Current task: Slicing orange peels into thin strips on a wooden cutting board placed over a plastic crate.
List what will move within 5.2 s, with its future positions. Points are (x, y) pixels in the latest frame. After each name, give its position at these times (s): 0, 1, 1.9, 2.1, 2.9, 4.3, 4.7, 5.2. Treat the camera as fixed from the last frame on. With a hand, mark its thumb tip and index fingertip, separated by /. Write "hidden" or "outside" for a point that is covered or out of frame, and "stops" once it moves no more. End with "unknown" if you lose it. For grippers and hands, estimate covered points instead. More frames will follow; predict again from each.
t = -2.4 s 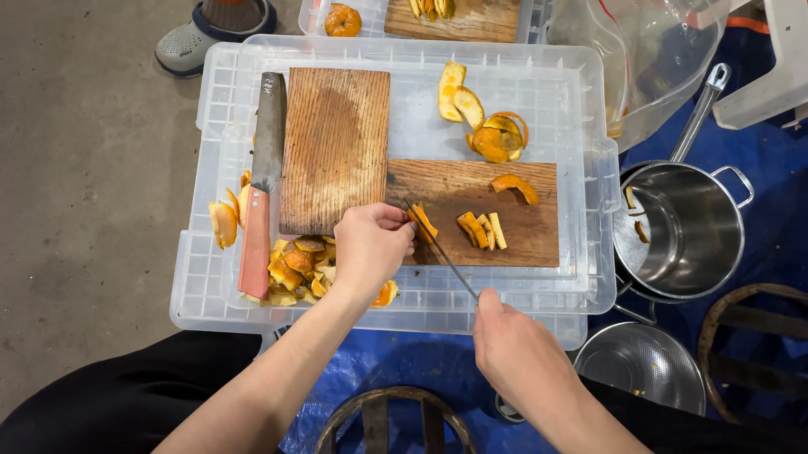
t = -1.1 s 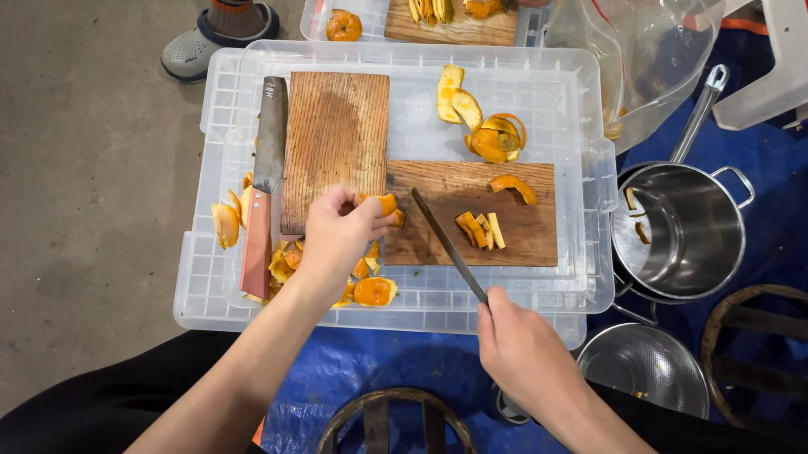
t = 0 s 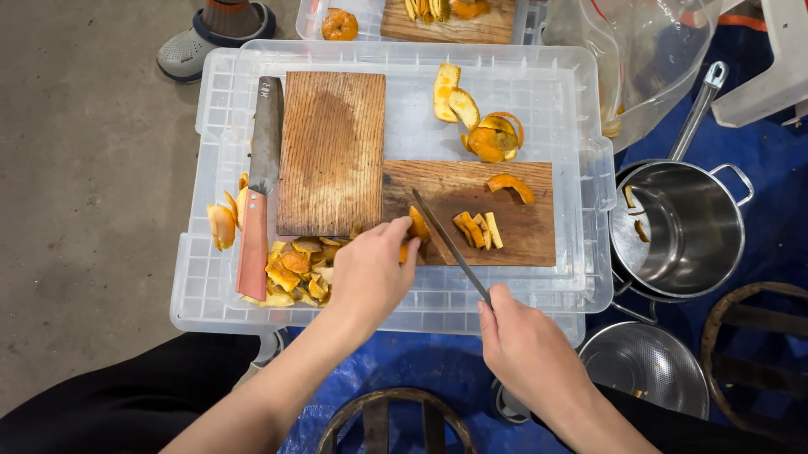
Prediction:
orange peel piece: (415, 230) (415, 233) (417, 261) (393, 244) (410, 239) stops
left hand: (414, 241)/(409, 230) (414, 243)/(410, 254) (427, 250)/(436, 245) (407, 233)/(414, 226) (410, 237)/(404, 217) (412, 243)/(393, 236) (405, 246)/(392, 238) (416, 236)/(394, 237)
right hand: (481, 307)/(497, 333) (483, 308)/(488, 322) (483, 308)/(493, 331) (482, 312)/(493, 334) (476, 314)/(485, 337) (499, 331)/(493, 314) (516, 349)/(497, 315) (478, 309)/(480, 315)

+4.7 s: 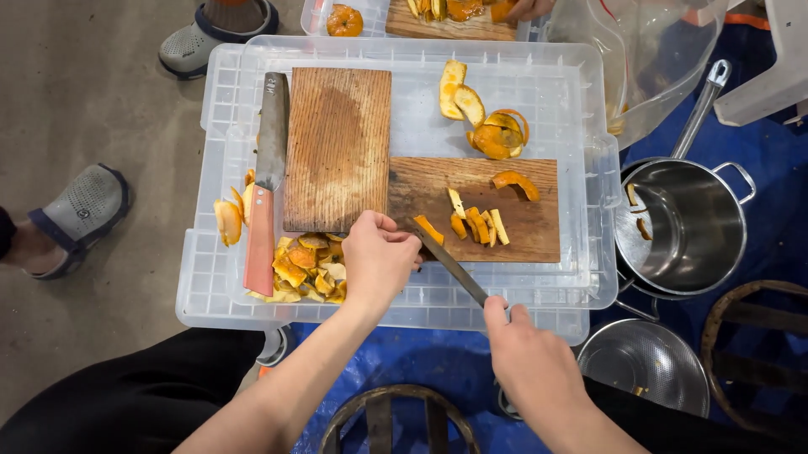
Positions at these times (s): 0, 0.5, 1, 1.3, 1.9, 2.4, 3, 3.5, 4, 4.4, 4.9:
knife with dark blade and reddish handle: (472, 288) (469, 274) (471, 279) (471, 280) (477, 286) (473, 280) (495, 276) (556, 285) (528, 288) stops
bunch of orange peel strips: (478, 224) (478, 224) (478, 224) (478, 224) (478, 224) (478, 224) (478, 224) (480, 226) (488, 228) (498, 230) (499, 225)
left hand: (411, 243)/(398, 235) (421, 233)/(400, 234) (418, 241)/(403, 237) (412, 243)/(399, 241) (412, 244)/(393, 242) (414, 240)/(393, 242) (421, 236)/(422, 225) (468, 248)/(453, 186) (469, 237)/(477, 209) (481, 240)/(488, 216) (480, 238)/(489, 213)
right hand: (520, 346)/(501, 313) (483, 306)/(485, 312) (486, 309)/(494, 320) (488, 309)/(497, 323) (503, 319)/(508, 328) (480, 304)/(490, 320) (498, 299)/(511, 325) (555, 303)/(566, 333) (526, 298)/(546, 328) stops

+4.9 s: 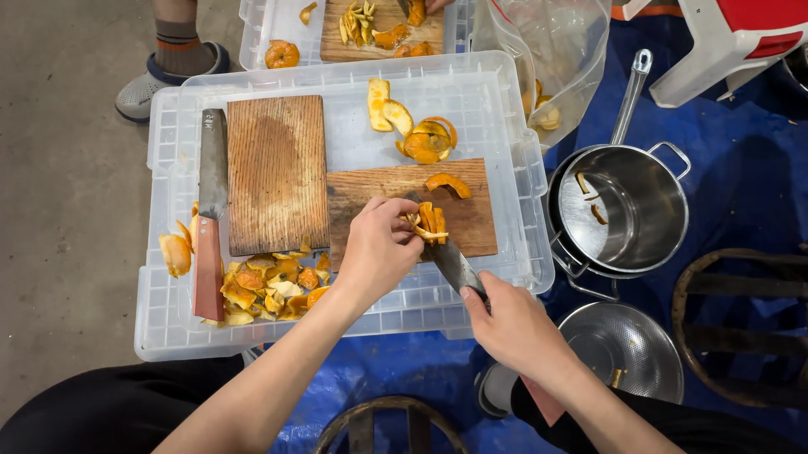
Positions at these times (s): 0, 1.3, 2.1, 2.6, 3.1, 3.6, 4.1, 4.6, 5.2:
knife with dark blade and reddish handle: (465, 277) (524, 209) (471, 235) (416, 262) (417, 260) (411, 264) (414, 279) (406, 267) (424, 254)
bunch of orange peel strips: (429, 223) (447, 209) (442, 216) stops
curved orange peel piece: (448, 183) (448, 183) (344, 216) (363, 243) (363, 245) (368, 231) (370, 231) (371, 233) (370, 239)
left hand: (414, 237)/(421, 213) (431, 219)/(423, 188) (337, 229)/(338, 220) (335, 237)/(346, 239) (371, 274)/(369, 247) (370, 265)/(375, 251) (371, 270)/(377, 248) stops
right hand: (464, 291)/(488, 315) (528, 236)/(528, 229) (472, 265)/(474, 254) (427, 282)/(439, 297) (426, 286)/(424, 266) (430, 302)/(423, 265) (434, 327)/(428, 282) (424, 307)/(418, 268) (438, 293)/(430, 258)

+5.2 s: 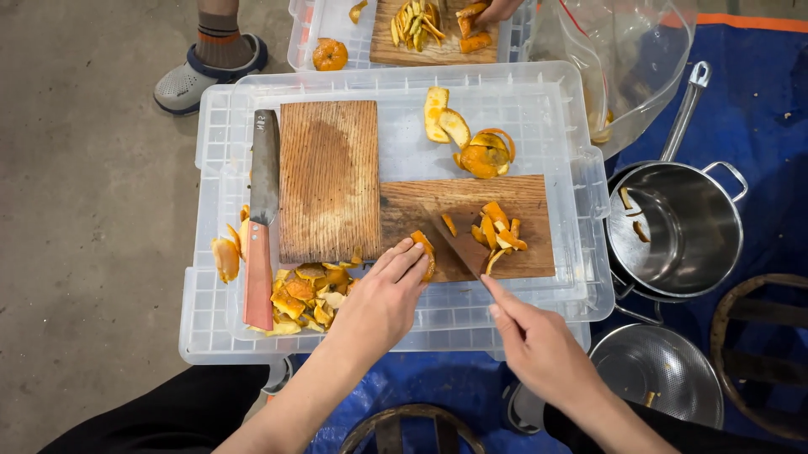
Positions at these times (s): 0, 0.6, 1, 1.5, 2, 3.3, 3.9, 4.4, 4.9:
knife with dark blade and reddish handle: (480, 270) (460, 290) (459, 293) (474, 289) (481, 277) (467, 304) (477, 281) (471, 291) (546, 264)
left hand: (423, 282)/(428, 256) (423, 279)/(430, 268) (423, 276)/(428, 276) (425, 284)/(430, 262) (410, 280)/(425, 265) (425, 276)/(417, 293) (428, 277)/(430, 279) (425, 277)/(422, 253) (446, 302)/(429, 281)
right hand: (496, 312)/(484, 273) (481, 334)/(470, 290) (478, 341)/(470, 294) (491, 316)/(475, 283) (499, 308)/(484, 272) (490, 344)/(477, 305) (495, 318)/(481, 282) (492, 330)/(477, 290) (563, 286)/(546, 254)

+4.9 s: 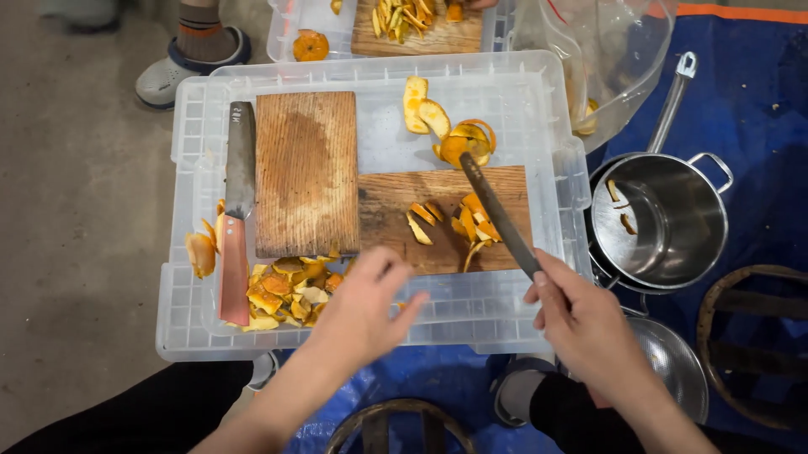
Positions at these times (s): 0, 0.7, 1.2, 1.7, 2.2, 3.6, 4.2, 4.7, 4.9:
knife with dark blade and reddish handle: (525, 259) (523, 289) (562, 284) outside outside outside (594, 269) (471, 313) (471, 316)
bunch of orange peel strips: (472, 223) (482, 216) (514, 197) (703, 162) (637, 216) stops
short wide orange peel piece: hidden hidden hidden hidden hidden (662, 179) (479, 227) (434, 250) (440, 252)
left hand: (425, 298)/(409, 277) (512, 213)/(465, 182) (546, 177)/(540, 160) (756, 95)/(737, 116) (667, 139)/(653, 147) (661, 179)/(666, 181) (473, 218)/(480, 220) (429, 241)/(424, 249) (432, 243)/(425, 247)
right hand: (541, 281)/(526, 248) (537, 297)/(523, 298) (574, 288)/(557, 274) outside outside outside (604, 315)/(600, 273) (479, 353)/(478, 311) (477, 354)/(474, 312)

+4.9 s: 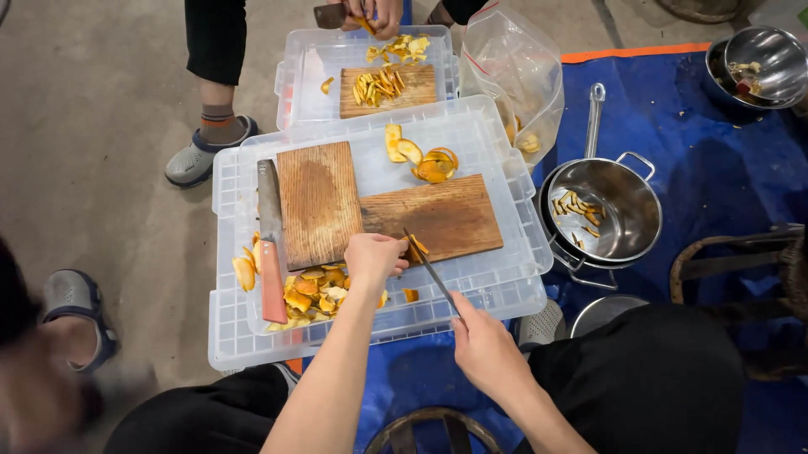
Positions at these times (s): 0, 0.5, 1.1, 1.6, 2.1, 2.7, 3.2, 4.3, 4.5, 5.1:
knife with dark blade and reddish handle: (446, 291) (440, 281) (436, 280) (434, 281) (438, 273) (461, 299) (532, 278) (643, 247) (636, 243) (571, 247)
left hand: (406, 241)/(402, 247) (403, 241)/(401, 245) (402, 241)/(401, 244) (401, 242)/(401, 244) (399, 244)/(403, 246) (399, 242)/(404, 246) (412, 226)/(394, 233) (416, 164)/(425, 150) (405, 142)/(392, 130) (407, 173)/(409, 173)
right hand: (455, 318)/(450, 291) (451, 310)/(448, 282) (448, 310)/(445, 281) (445, 313)/(443, 286) (454, 303)/(442, 278) (477, 326)/(463, 299) (538, 307)/(536, 270) (632, 270)/(637, 228) (627, 265)/(632, 224) (570, 276)/(579, 246)

